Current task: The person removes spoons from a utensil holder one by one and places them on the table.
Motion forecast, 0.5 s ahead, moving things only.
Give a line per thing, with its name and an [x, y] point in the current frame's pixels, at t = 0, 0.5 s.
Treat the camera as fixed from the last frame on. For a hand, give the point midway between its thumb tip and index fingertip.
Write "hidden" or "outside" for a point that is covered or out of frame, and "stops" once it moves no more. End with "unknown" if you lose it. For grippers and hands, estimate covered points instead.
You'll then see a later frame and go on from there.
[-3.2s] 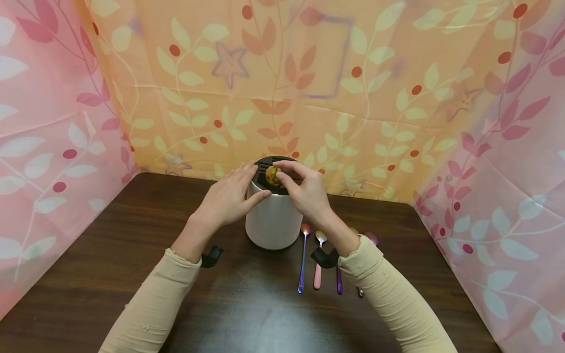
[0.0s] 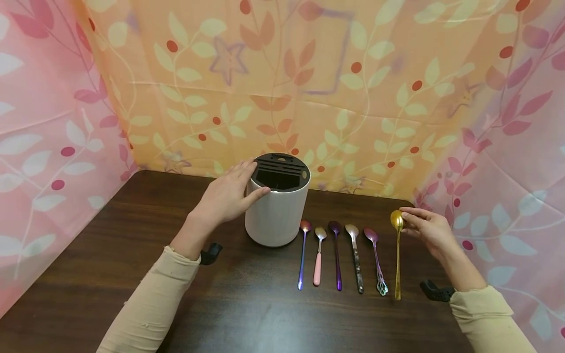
right hand: [401, 212] [391, 223]

